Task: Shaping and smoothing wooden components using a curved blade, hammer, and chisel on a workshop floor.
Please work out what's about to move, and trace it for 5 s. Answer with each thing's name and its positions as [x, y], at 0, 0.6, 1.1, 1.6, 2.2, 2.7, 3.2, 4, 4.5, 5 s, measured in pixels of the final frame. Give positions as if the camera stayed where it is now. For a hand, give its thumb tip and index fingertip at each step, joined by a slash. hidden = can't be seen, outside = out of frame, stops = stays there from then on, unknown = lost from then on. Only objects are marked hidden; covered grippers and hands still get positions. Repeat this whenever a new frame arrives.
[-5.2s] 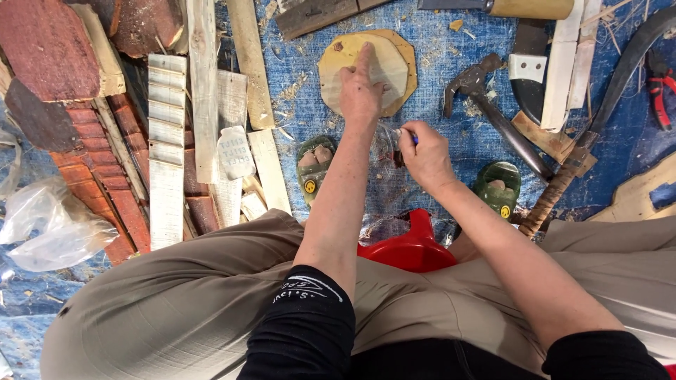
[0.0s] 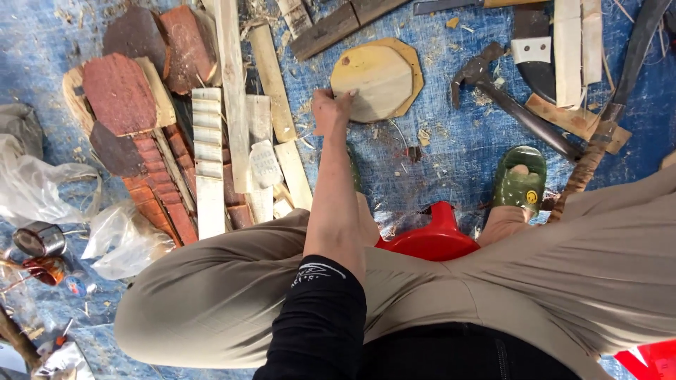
pale octagonal wooden template: [372, 83] [354, 87] [290, 120] [286, 128] stops
yellow-orange octagonal wooden board: [412, 74] [412, 74] [412, 74] [362, 80] [356, 87] [353, 85] [354, 86] [355, 84] stops
wooden-handled chisel: [486, 2] [486, 2] [486, 2] [486, 2] [486, 2] [467, 23] [402, 16] [366, 37] [364, 34] [359, 29]
left hand: [350, 89]/[329, 94] [328, 99]/[319, 103] [271, 72]/[250, 67] [364, 103]/[337, 59] [364, 107]/[337, 67] [358, 104]/[335, 66] [359, 100]/[336, 64] [370, 105]/[337, 64] stops

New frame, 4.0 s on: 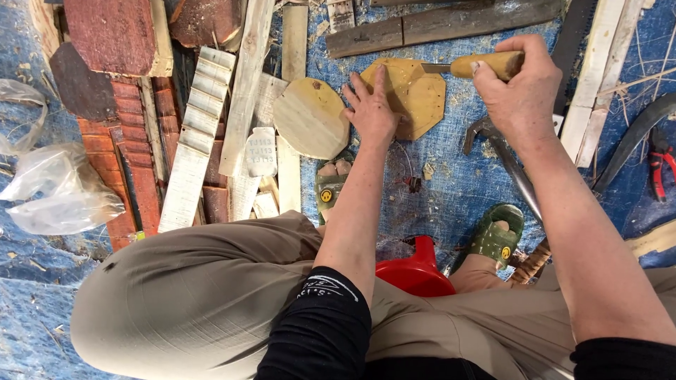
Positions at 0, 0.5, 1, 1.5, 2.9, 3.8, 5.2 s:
wooden-handled chisel: [469, 66] [466, 62] [463, 56] [456, 53] [463, 41] [465, 31] [464, 32]
claw hammer: [509, 165] [509, 165] [509, 165] [509, 165] [509, 165] [509, 165] [548, 90]
left hand: [397, 119]/[380, 68] [400, 120]/[382, 68] [399, 120]/[383, 67] [392, 117]/[382, 69] [390, 109]/[383, 67] [470, 47]/[480, 20] [475, 44]/[480, 25]
right hand: [483, 65]/[501, 50] [483, 55]/[500, 41] [469, 46]/[488, 33] [463, 36]/[480, 36] [467, 32]/[475, 28] [499, 82]/[507, 62] [526, 114]/[541, 106]

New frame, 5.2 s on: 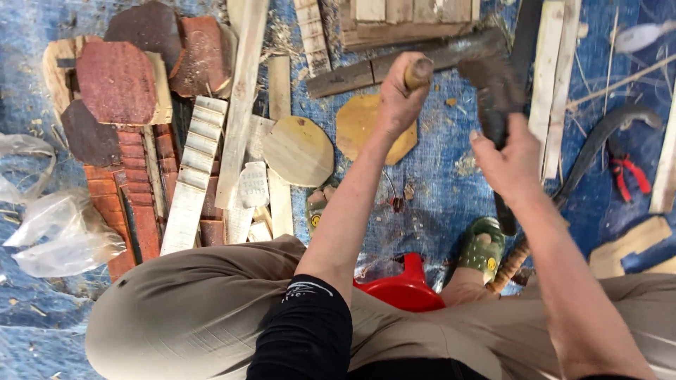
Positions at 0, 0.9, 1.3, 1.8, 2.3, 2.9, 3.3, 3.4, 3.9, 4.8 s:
wooden-handled chisel: [416, 74] [418, 74] [412, 66] [417, 74] [420, 79] [410, 79] [391, 78] [391, 76] [398, 89] [369, 80]
claw hammer: [494, 116] [590, 131] [520, 80] [480, 104] [633, 74] [506, 130] [484, 157] [477, 162] [471, 165] [481, 176]
left hand: [430, 81]/[431, 66] [427, 79]/[432, 59] [424, 80]/[422, 57] [426, 81]/[426, 56] [432, 86]/[432, 61] [428, 84]/[424, 71] [412, 83]/[409, 68] [412, 81]/[404, 68] [412, 99]/[417, 88] [375, 74]/[369, 65]
right hand: [479, 137]/[492, 130] outside [471, 115]/[498, 115] [479, 126]/[484, 98] [603, 104]/[606, 72] [472, 144]/[496, 137] [472, 168]/[491, 163] [466, 172]/[484, 165] [464, 174]/[476, 165] [401, 179]/[388, 155]

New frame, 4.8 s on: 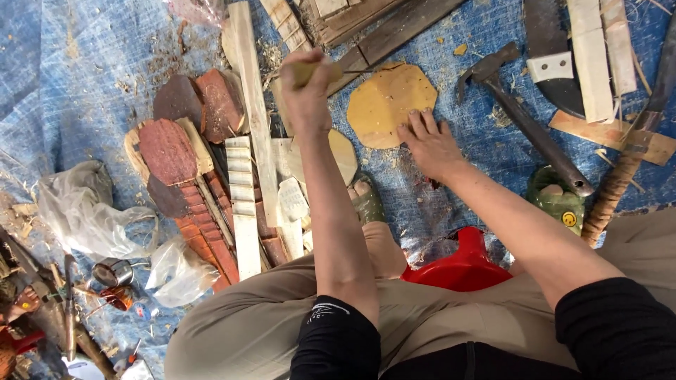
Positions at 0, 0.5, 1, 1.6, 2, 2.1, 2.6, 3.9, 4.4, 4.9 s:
wooden-handled chisel: [323, 73] [359, 66] [362, 65] [364, 63] [375, 61] [373, 59] [379, 58] [379, 49] [383, 55] [385, 59]
claw hammer: [520, 116] [520, 116] [520, 116] [520, 116] [520, 116] [520, 116] [508, 111] [460, 118] [438, 34] [465, 101]
left hand: [328, 65]/[315, 61] [382, 63]/[370, 56] [385, 64]/[374, 55] [387, 60]/[377, 54] [396, 57]/[388, 54] [395, 57]/[389, 54] [396, 56]/[389, 48] [390, 52]/[385, 38] [390, 49]/[387, 38] [396, 59]/[391, 46]
right hand: [423, 148]/[401, 128] [419, 149]/[402, 130] [420, 150]/[402, 130] [426, 152]/[402, 129] [421, 140]/[410, 125] [442, 122]/[439, 106] [512, 127]/[522, 117] [488, 83]/[465, 55] [430, 79]/[450, 71] [465, 100]/[479, 95]

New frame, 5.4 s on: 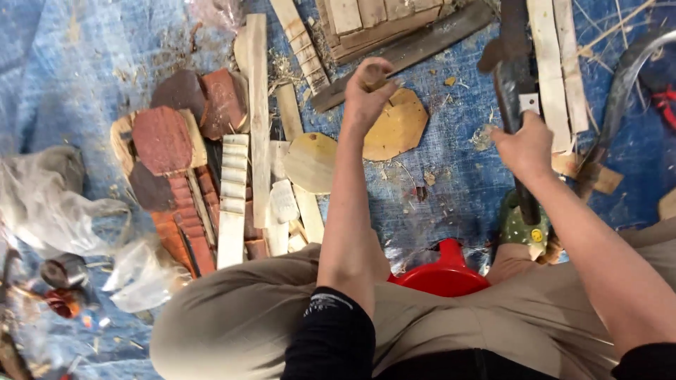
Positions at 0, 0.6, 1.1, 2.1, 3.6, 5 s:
wooden-handled chisel: [375, 79] [336, 76] [361, 78] [369, 91] [370, 74] [381, 80]
claw hammer: [511, 111] [488, 139] [491, 138] [491, 138] [473, 105] [471, 105]
left hand: [397, 83]/[388, 70] [353, 73]/[344, 65] [383, 77]/[373, 71] [389, 87]/[380, 83] [390, 76]/[384, 68] [400, 80]/[394, 74]
right hand: [492, 131]/[509, 132] [465, 144]/[475, 132] [413, 152]/[419, 143] [437, 142]/[441, 136] [458, 119]/[468, 116] [455, 118]/[464, 114]

